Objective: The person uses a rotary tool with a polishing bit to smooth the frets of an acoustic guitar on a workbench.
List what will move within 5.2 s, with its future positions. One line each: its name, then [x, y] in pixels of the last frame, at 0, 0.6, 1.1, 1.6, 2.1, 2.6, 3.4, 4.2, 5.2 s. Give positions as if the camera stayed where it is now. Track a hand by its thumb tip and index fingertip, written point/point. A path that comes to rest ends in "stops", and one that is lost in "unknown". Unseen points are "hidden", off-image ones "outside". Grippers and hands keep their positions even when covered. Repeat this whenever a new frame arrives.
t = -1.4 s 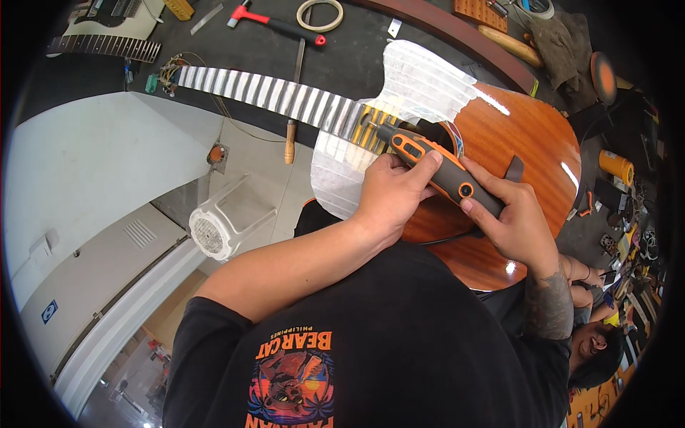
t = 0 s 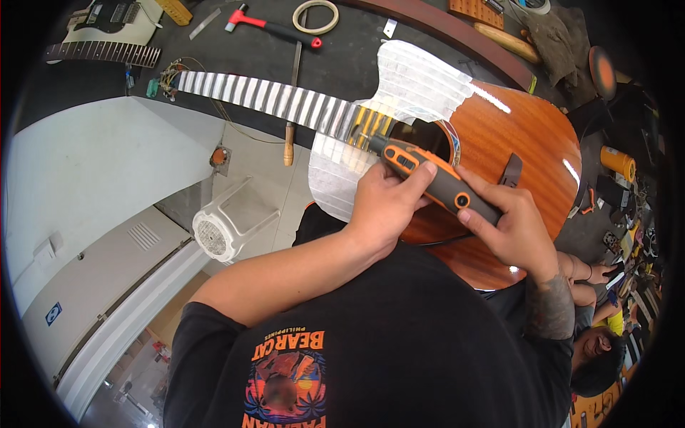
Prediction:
orange and gray rotary tool: [437, 179] [437, 193] [433, 197] [436, 193] [439, 186] [442, 179] [447, 169] [451, 163] [440, 201]
left hand: [427, 161]/[426, 162] [429, 176]/[430, 172] [428, 181]/[425, 174] [428, 175]/[429, 172] [431, 169]/[430, 167] [435, 161]/[430, 163] [440, 149]/[434, 157] [444, 146]/[435, 150] [433, 182]/[434, 178]
right hand: [464, 214]/[461, 168] [460, 230]/[462, 183] [456, 233]/[455, 187] [459, 229]/[458, 182] [462, 222]/[461, 175] [466, 213]/[465, 169] [472, 205]/[468, 162] [475, 199]/[472, 158] [460, 236]/[462, 192]

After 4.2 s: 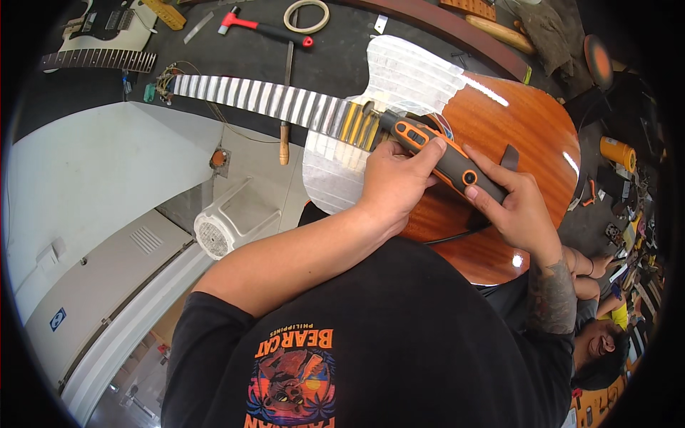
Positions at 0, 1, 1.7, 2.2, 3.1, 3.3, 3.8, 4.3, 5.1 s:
orange and gray rotary tool: [444, 156] [435, 195] [437, 190] [442, 181] [448, 165] [449, 163] [451, 159] [444, 178] [446, 171]
left hand: [436, 139]/[429, 144] [426, 177]/[428, 172] [429, 172]/[429, 170] [432, 165]/[430, 164] [440, 148]/[430, 153] [442, 146]/[431, 151] [444, 142]/[434, 147] [433, 161]/[428, 164] [438, 154]/[431, 157]
right hand: [469, 191]/[466, 150] [456, 230]/[456, 185] [459, 225]/[459, 180] [465, 215]/[463, 172] [471, 201]/[468, 158] [472, 198]/[469, 157] [474, 194]/[470, 152] [470, 208]/[464, 168] [470, 207]/[467, 167]

